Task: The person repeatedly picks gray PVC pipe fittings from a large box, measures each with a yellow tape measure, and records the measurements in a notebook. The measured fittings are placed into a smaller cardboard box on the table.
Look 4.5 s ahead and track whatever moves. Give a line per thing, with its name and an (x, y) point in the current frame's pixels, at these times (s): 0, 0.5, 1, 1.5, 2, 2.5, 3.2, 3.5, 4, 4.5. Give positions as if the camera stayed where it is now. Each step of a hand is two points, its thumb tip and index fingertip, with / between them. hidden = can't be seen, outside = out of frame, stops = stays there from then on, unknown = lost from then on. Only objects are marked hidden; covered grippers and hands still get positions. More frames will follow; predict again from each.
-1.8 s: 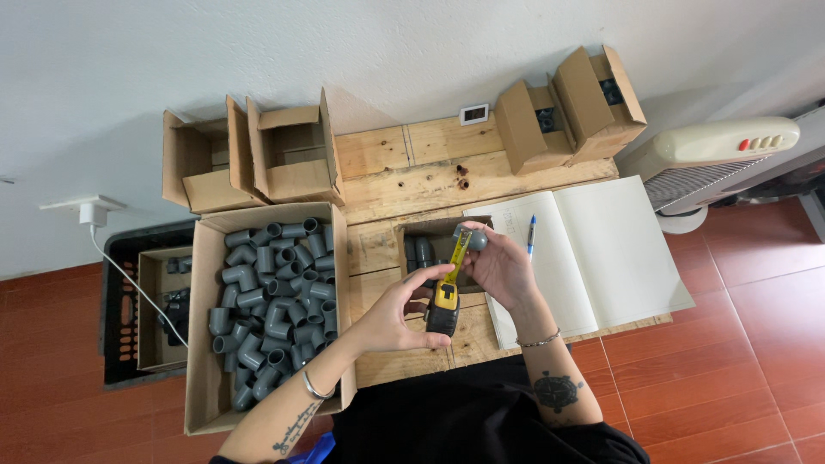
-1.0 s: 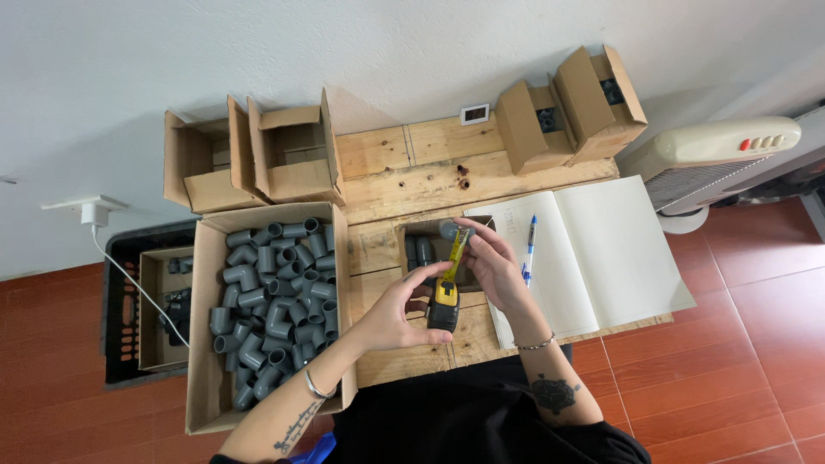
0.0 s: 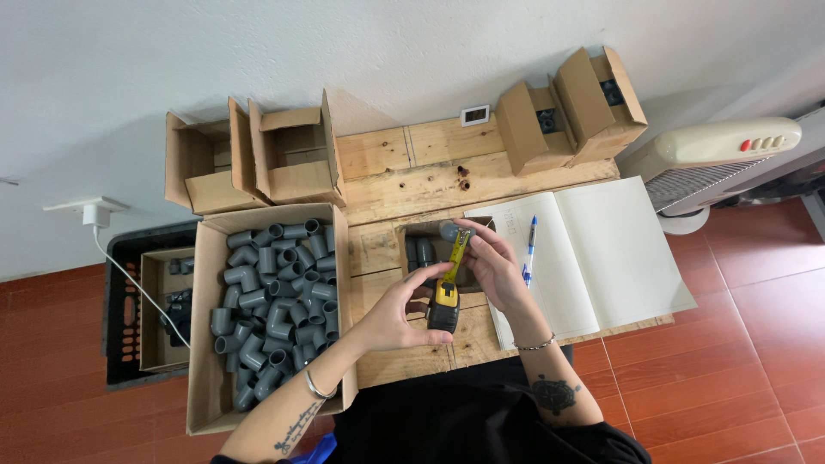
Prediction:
yellow and black tape measure: (443, 307) (405, 274) (389, 282) (385, 284) hidden hidden hidden hidden hidden hidden
blue and white pen: (531, 250) (531, 250) (531, 250) (531, 250) (531, 250) (531, 250) (531, 250) (531, 250) (531, 246) (546, 238)
gray PVC elbow fitting: (456, 231) (468, 238) (467, 232) (453, 241) (450, 241) (438, 249) stops
left hand: (452, 345)/(450, 265) (425, 304)/(416, 245) (400, 298)/(386, 267) (401, 309)/(391, 247) (402, 294)/(404, 263) stops
right hand: (473, 237)/(457, 218) (493, 230)/(468, 226) (475, 235)/(477, 235) (461, 244)/(450, 227) (445, 242)/(452, 234) (443, 245)/(450, 238) (456, 233)/(450, 224) (516, 238)/(532, 220) (540, 241)/(534, 222) (521, 233)/(522, 228)

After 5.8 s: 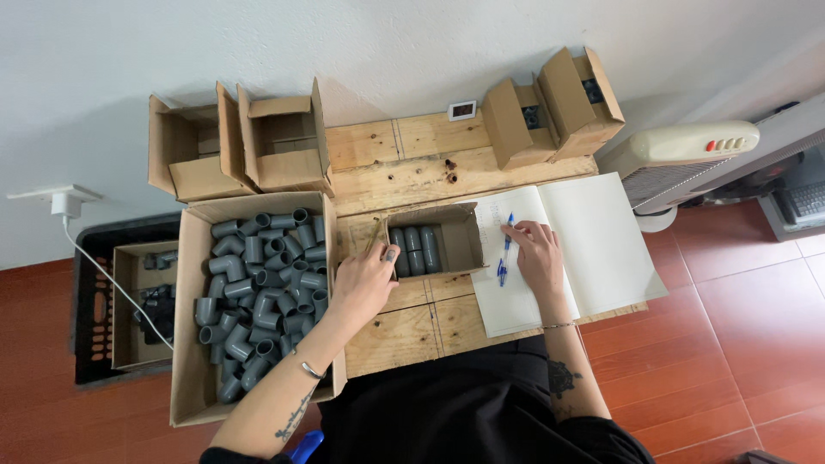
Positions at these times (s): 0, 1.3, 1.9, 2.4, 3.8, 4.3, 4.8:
yellow and black tape measure: hidden (375, 292) (375, 292) (375, 274) (420, 284) stops
gray PVC elbow fitting: hidden hidden (418, 261) (436, 227) (452, 223) stops
left hand: (393, 287)/(394, 254) (263, 229)/(246, 233) (410, 279)/(392, 260) (382, 301)/(377, 273) (428, 315)/(431, 248) stops
right hand: (523, 238)/(505, 231) (487, 244)/(469, 239) (412, 265)/(405, 247) (430, 233)/(424, 216) (445, 233)/(447, 206) stops

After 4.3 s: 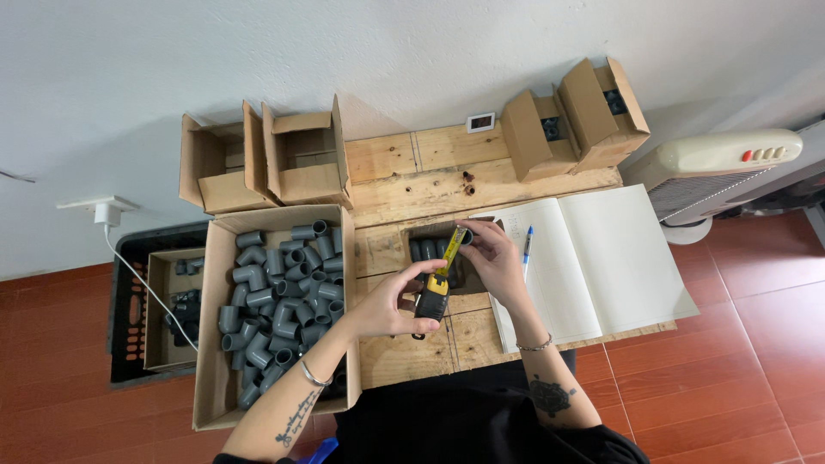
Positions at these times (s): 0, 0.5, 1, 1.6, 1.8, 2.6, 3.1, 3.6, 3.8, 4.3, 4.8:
right hand: (459, 245)/(460, 221) (459, 247)/(460, 221) (467, 237)/(463, 222) (468, 237)/(463, 223) (468, 236)/(463, 222) (468, 236)/(463, 223) (478, 228)/(467, 220) stops

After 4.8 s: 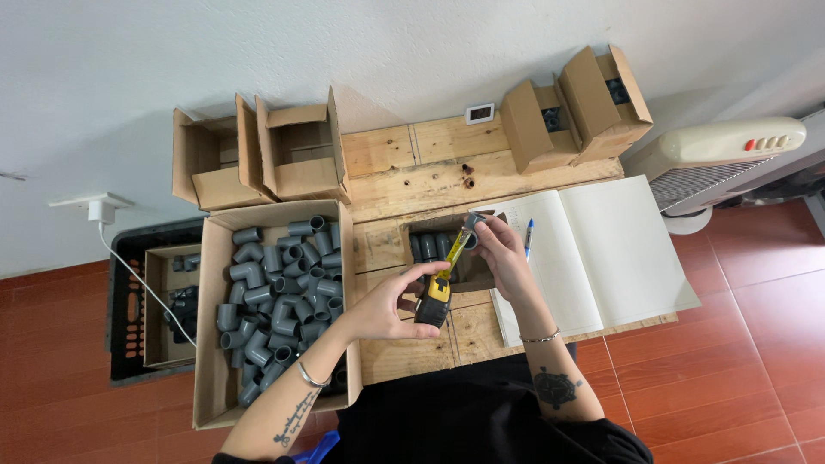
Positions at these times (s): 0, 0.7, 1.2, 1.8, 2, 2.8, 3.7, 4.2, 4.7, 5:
gray PVC elbow fitting: (472, 231) (452, 237) (452, 237) (453, 237) (452, 237) (457, 230) (458, 230) (460, 230) (470, 234) (470, 234)
left hand: (440, 339)/(448, 264) (444, 336)/(447, 263) (444, 336)/(449, 263) (446, 337)/(448, 263) (446, 337)/(449, 262) (452, 326)/(440, 256) (452, 326)/(440, 255) (451, 325)/(439, 256) (455, 347)/(457, 268) (457, 348)/(457, 267)
right hand: (477, 222)/(467, 217) (469, 235)/(457, 222) (470, 235)/(457, 223) (471, 236)/(458, 223) (471, 236)/(458, 224) (459, 243)/(465, 227) (460, 242)/(466, 226) (465, 238)/(464, 224) (490, 225)/(462, 221) (490, 224)/(459, 220)

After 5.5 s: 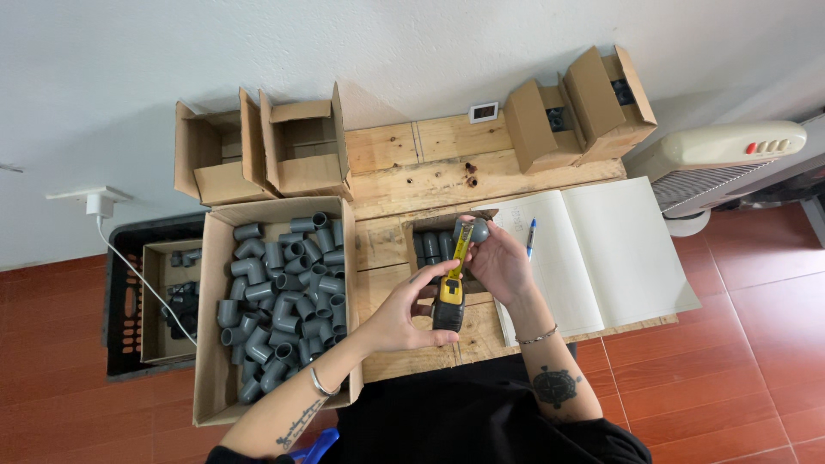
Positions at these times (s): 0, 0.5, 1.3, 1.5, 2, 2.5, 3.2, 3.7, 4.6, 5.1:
yellow and black tape measure: (449, 304) (449, 304) (449, 301) (448, 299) (448, 299) (448, 300) (399, 268) (392, 292) hidden hidden
gray PVC elbow fitting: (473, 231) (473, 231) (462, 223) (460, 221) (459, 222) (458, 223) (487, 230) (473, 243) (463, 263) (465, 266)
left hand: (458, 343)/(458, 264) (457, 342)/(457, 264) (458, 339)/(456, 259) (457, 335)/(453, 258) (457, 336)/(455, 261) (457, 337)/(455, 261) (418, 283)/(396, 239) (404, 314)/(385, 284) (424, 307)/(416, 243) (427, 301)/(423, 252)
right hand: (493, 224)/(462, 216) (492, 223)/(462, 216) (482, 226)/(466, 212) (476, 231)/(464, 214) (475, 229)/(462, 213) (474, 228)/(462, 214) (512, 223)/(487, 215) (485, 234)/(469, 221) (463, 261)/(463, 250) (531, 228)/(544, 216)

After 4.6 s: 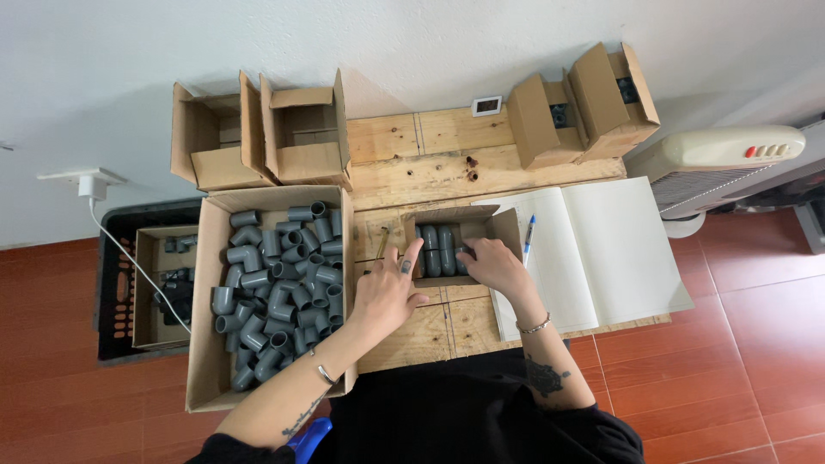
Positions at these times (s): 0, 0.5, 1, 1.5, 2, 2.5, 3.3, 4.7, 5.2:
yellow and black tape measure: hidden hidden hidden hidden hidden hidden hidden (388, 314) (388, 289)
blue and white pen: (527, 242) (527, 242) (563, 236) (569, 229) (556, 227) (561, 238) (536, 256) (541, 264) (541, 264)
gray PVC elbow fitting: hidden hidden hidden hidden hidden hidden hidden (385, 265) (459, 233)
left hand: (423, 301)/(417, 237) (426, 295)/(424, 246) (425, 292)/(426, 251) (424, 291)/(425, 251) (423, 293)/(424, 254) (422, 294)/(424, 254) (432, 305)/(425, 244) (405, 277)/(390, 247) (400, 302)/(386, 281)
right hand: (463, 256)/(464, 245) (533, 225)/(546, 213) (568, 216)/(559, 207) (529, 218)/(526, 219) (527, 220)/(528, 225) (536, 222)/(538, 222) (544, 236)/(526, 226) (391, 296)/(395, 253) (444, 240)/(448, 215)

